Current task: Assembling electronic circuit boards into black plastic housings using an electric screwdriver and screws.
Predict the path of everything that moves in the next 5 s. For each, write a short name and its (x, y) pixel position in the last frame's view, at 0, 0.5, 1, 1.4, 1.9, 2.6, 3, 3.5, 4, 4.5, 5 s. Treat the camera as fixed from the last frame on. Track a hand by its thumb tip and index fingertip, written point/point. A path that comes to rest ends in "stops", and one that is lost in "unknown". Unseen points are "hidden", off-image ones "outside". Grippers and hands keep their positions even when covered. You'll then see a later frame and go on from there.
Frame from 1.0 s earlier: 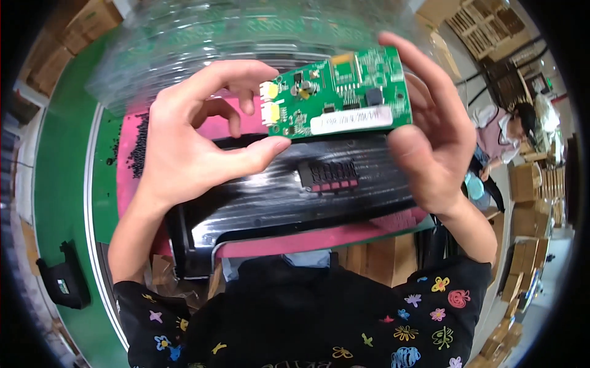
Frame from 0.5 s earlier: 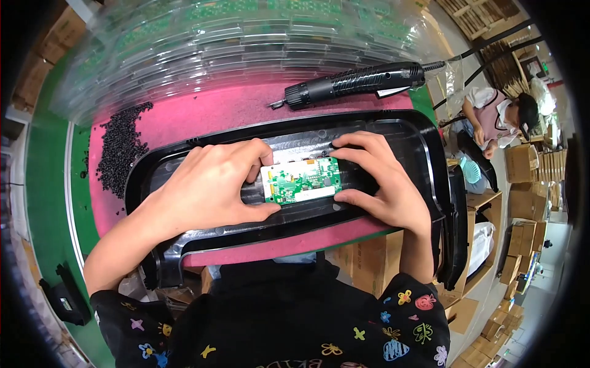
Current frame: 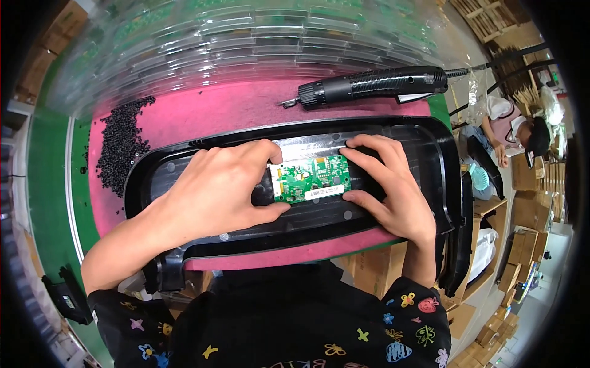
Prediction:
black electric screwdriver: (371, 86) (371, 86) (394, 88) (376, 57) (415, 114) (447, 194) (440, 211) (472, 151) (469, 144) (464, 141) (435, 203)
pinch of small black screws: hidden hidden hidden hidden (273, 146) (307, 177) (300, 179) hidden hidden hidden (303, 180)
left hand: (274, 204)/(272, 164) (275, 186)/(269, 132) (154, 148)/(158, 130) (150, 135)/(153, 124) (257, 157)/(263, 136) (282, 191)/(284, 174) (279, 186)/(284, 170) (271, 184)/(269, 170) (270, 211)/(273, 194) (264, 206)/(260, 193) (288, 211)/(280, 185)
right hand: (350, 196)/(348, 152) (365, 190)/(381, 128) (443, 86)/(451, 66) (402, 34)/(374, 16) (525, 97)/(464, 25) (558, 243)/(546, 174) (543, 292)/(541, 206) (540, 186)/(479, 113) (519, 156)/(449, 103) (512, 158)/(441, 100) (537, 254)/(516, 190)

